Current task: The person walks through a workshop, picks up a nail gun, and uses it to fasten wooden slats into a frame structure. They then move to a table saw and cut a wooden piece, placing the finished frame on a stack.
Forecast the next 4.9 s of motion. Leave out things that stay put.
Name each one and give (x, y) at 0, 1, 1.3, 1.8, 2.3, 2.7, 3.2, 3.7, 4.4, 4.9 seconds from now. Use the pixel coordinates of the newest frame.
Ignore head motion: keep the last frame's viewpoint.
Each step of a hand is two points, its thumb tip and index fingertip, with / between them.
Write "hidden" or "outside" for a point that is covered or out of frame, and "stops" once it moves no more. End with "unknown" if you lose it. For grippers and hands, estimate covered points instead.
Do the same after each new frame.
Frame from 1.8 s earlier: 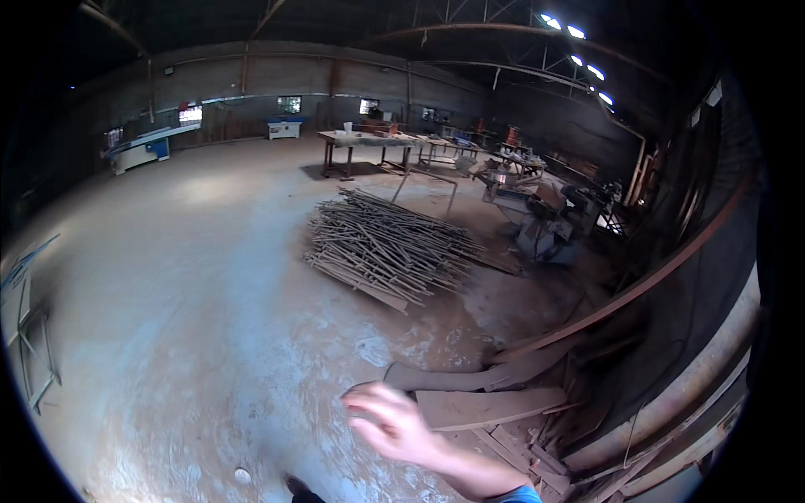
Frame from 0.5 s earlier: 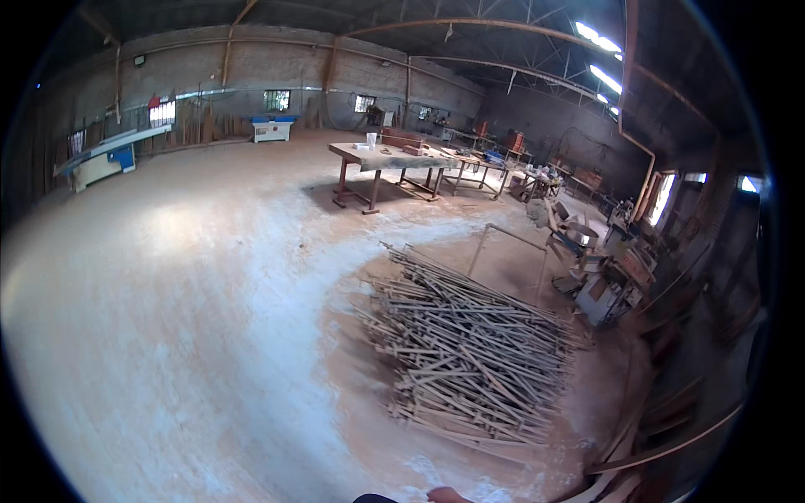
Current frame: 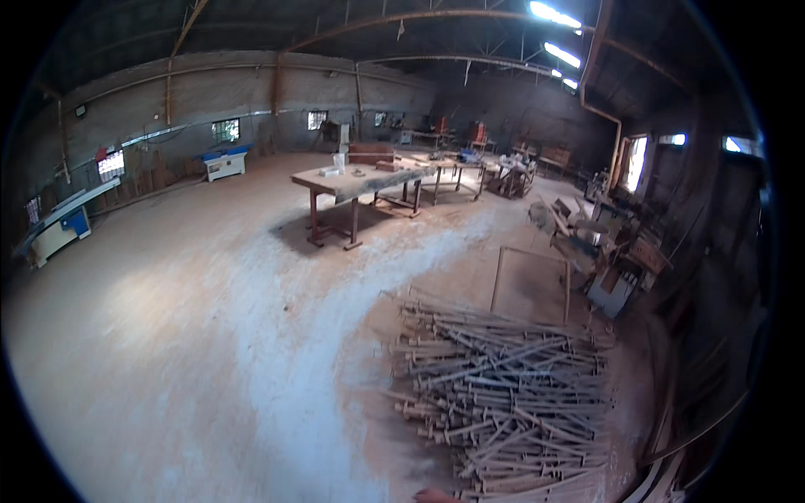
cigarette: hidden hidden hidden (363, 211) (409, 185) (451, 155) (471, 146) hidden hidden (503, 157)
left hand: outside (266, 292)/(266, 297) (289, 269)/(287, 274) (361, 211)/(362, 213) (408, 186)/(407, 185) (451, 156)/(449, 155) (469, 145)/(470, 146) (489, 140)/(492, 140) (506, 142)/(507, 141) (503, 156)/(502, 157)
right hand: (411, 498)/(412, 499) (369, 299)/(366, 303) (388, 286)/(385, 290) (408, 256)/(405, 261) (445, 223)/(443, 225) (453, 220)/(450, 223) (490, 198)/(489, 201) (493, 200)/(492, 201) (514, 188)/(513, 189) (527, 184)/(527, 185)

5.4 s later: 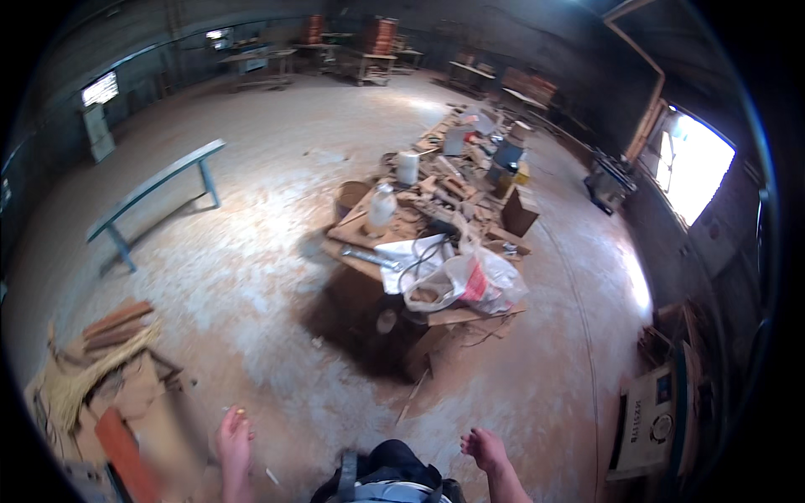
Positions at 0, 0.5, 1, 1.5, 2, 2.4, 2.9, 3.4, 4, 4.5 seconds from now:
red pneumatic nail gun: hidden (458, 185) (458, 185) (458, 185) (469, 215) (471, 204) (410, 113) (407, 87) (422, 89) (425, 104)
cigarette: (240, 411) hidden hidden hidden hidden hidden (301, 118) (338, 94) (370, 92) (423, 86)
left hand: (243, 422)/(235, 406) (207, 323)/(203, 325) (169, 219)/(166, 214) (235, 162)/(234, 160) (248, 138)/(244, 139) (262, 133)/(257, 135) (303, 121)/(304, 120) (337, 95)/(337, 97) (368, 91)/(368, 93) (421, 85)/(421, 85)
right hand: (475, 430)/(470, 433) (444, 217)/(438, 219) (436, 177)/(435, 181) (450, 168)/(448, 171) (467, 209)/(470, 216) (477, 200)/(472, 203) (413, 112)/(407, 113) (410, 87)/(407, 86) (422, 89)/(420, 89) (423, 103)/(422, 105)

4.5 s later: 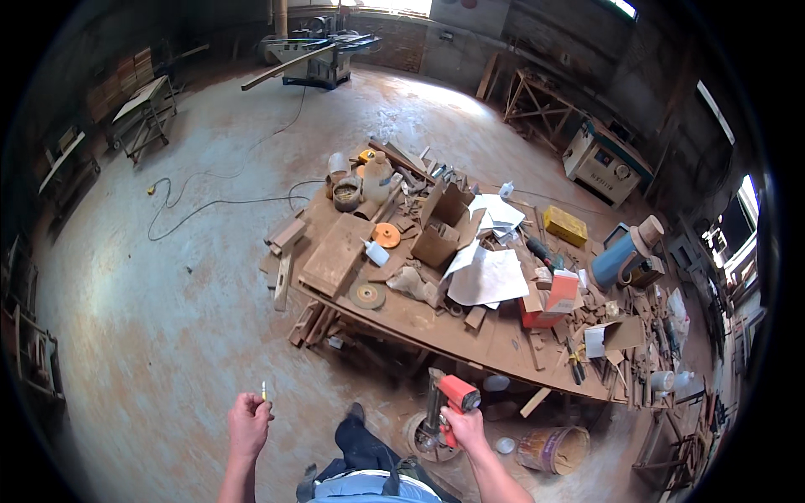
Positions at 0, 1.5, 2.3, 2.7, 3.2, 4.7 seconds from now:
red pneumatic nail gun: (449, 402) (308, 286) (107, 259) (91, 239) (82, 220) (74, 205)
left hand: (265, 404)/(261, 402) (242, 321)/(253, 277) (88, 299)/(85, 282) (70, 281)/(68, 273) (55, 261)/(65, 261) (58, 315)/(60, 320)
right hand: (444, 409)/(445, 411) (334, 291)/(321, 299) (124, 247)/(115, 255) (106, 232)/(98, 237) (89, 211)/(84, 216) (72, 207)/(74, 207)

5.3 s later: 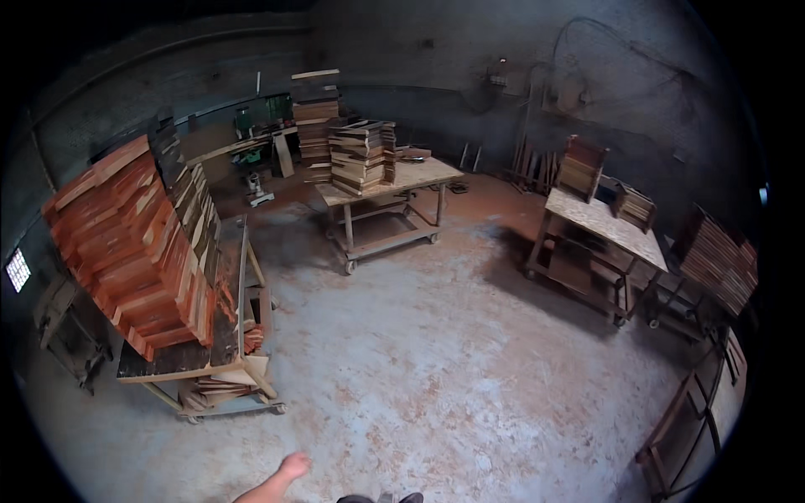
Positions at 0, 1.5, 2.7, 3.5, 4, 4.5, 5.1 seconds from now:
left hand: (316, 462)/(314, 463) (450, 264)/(448, 265) (472, 168)/(469, 171) (430, 144)/(426, 147) (401, 142)/(399, 146) (385, 166)/(386, 171) (351, 168)/(350, 171)
right hand: outside (560, 208)/(562, 211) (513, 182)/(514, 184) (446, 147)/(446, 149) (423, 156)/(425, 156) (356, 147)/(356, 149) (300, 148)/(300, 149)

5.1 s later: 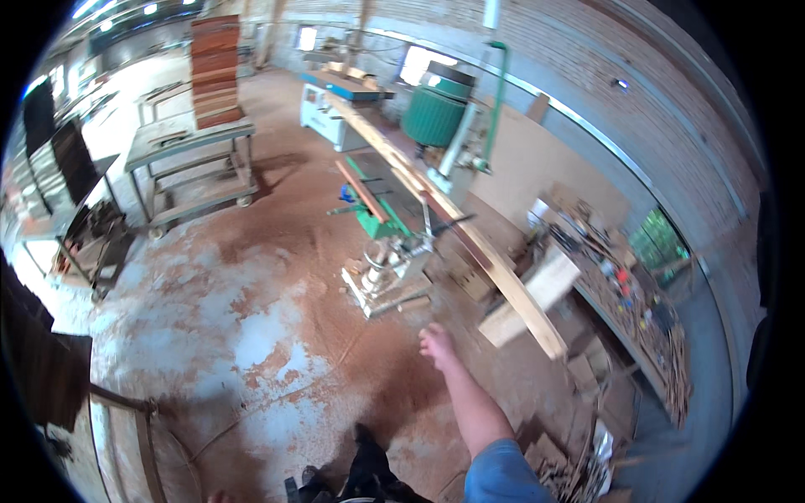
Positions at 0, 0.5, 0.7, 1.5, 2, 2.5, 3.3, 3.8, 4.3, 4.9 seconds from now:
left hand: (225, 496)/(224, 490) outside outside unknown
right hand: (423, 332)/(423, 333) (438, 250)/(435, 256) (438, 243)/(433, 248) unknown

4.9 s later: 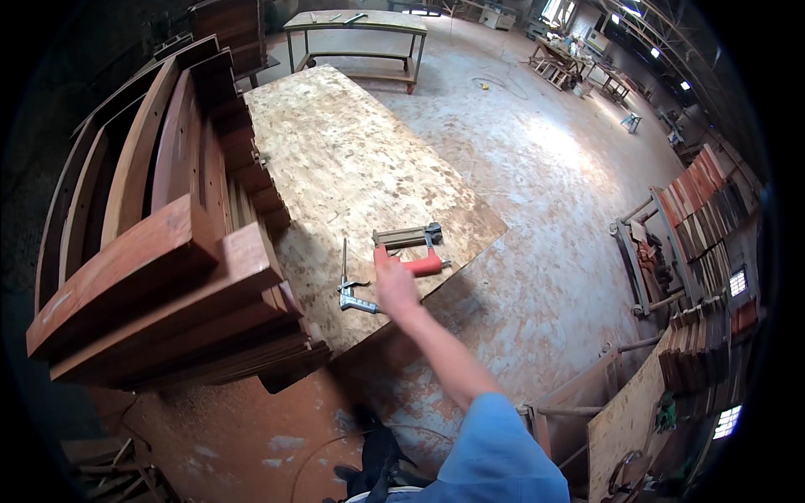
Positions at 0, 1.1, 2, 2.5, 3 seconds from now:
red pneumatic nail gun: (409, 253) (229, 462) (62, 421) (45, 407) (34, 371)
thin orange air hose: (321, 448) outside (96, 466) (70, 447) (49, 405)
left hand: outside outside (97, 465)/(93, 458) (70, 452)/(73, 449) (49, 406)/(50, 403)
right hand: (385, 279)/(383, 275) (235, 481)/(237, 468) (63, 423)/(68, 435) unknown

